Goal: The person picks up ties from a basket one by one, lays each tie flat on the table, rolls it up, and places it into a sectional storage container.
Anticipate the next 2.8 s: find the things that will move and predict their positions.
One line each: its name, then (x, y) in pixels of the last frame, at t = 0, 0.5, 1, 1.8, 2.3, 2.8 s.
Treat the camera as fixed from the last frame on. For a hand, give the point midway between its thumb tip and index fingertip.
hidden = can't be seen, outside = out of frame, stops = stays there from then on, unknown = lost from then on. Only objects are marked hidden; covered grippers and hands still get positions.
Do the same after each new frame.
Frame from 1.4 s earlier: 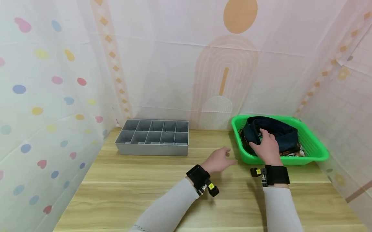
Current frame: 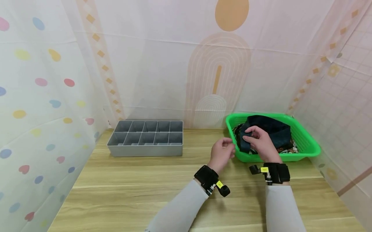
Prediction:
dark teal necktie: (269, 130) (266, 131) (267, 134) (264, 135) (254, 136) (243, 132)
left hand: (225, 142) (223, 139) (235, 143) (218, 132) (203, 124) (202, 124)
right hand: (234, 134) (228, 130) (235, 126) (234, 131) (209, 140) (233, 127)

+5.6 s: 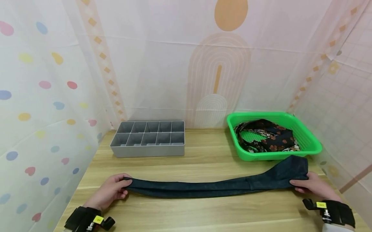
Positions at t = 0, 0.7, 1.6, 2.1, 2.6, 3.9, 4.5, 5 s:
dark teal necktie: (224, 188) (218, 187) (218, 183) (215, 183) (219, 182) (230, 181) (232, 180) (235, 180)
left hand: (126, 179) (125, 182) (127, 179) (127, 181) (127, 181) (140, 181) (148, 186) (153, 184)
right hand: (283, 182) (286, 172) unknown

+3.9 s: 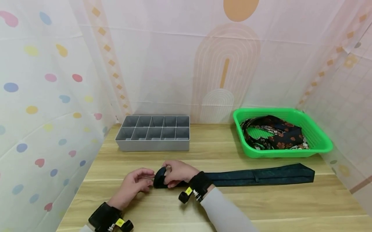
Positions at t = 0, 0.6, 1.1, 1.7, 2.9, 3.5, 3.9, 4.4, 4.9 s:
dark teal necktie: (235, 178) (237, 177) (241, 177) (242, 178) stops
left hand: (144, 175) (152, 181) (158, 179) (162, 174) (166, 175) (166, 174) (167, 179) (165, 179) (169, 178)
right hand: (154, 177) (163, 174) (169, 175) (170, 175) (169, 173) (174, 176) (173, 177) (172, 177) (176, 176)

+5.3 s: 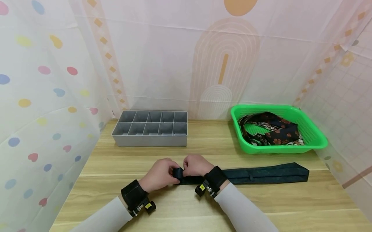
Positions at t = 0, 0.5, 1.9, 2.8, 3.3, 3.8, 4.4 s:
left hand: (172, 176) (174, 178) (175, 176) (178, 174) stops
right hand: (178, 172) (183, 175) (179, 174) (184, 174) (180, 170) (184, 174) (186, 174)

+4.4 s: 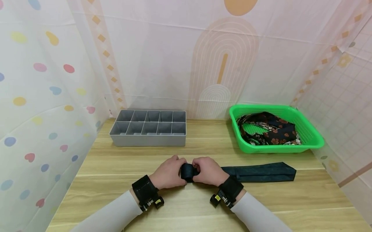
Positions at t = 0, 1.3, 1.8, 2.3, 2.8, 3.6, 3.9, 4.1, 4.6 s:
dark teal necktie: (237, 173) (232, 172) (232, 172) (231, 172) (231, 171) (228, 171) stops

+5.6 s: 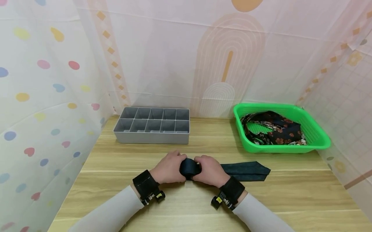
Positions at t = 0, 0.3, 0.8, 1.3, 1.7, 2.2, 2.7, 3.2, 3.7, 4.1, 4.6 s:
right hand: (185, 173) (183, 171) (184, 165) (184, 169) (184, 170) (182, 168) (185, 164) (184, 171) (184, 171) (183, 171) (182, 163)

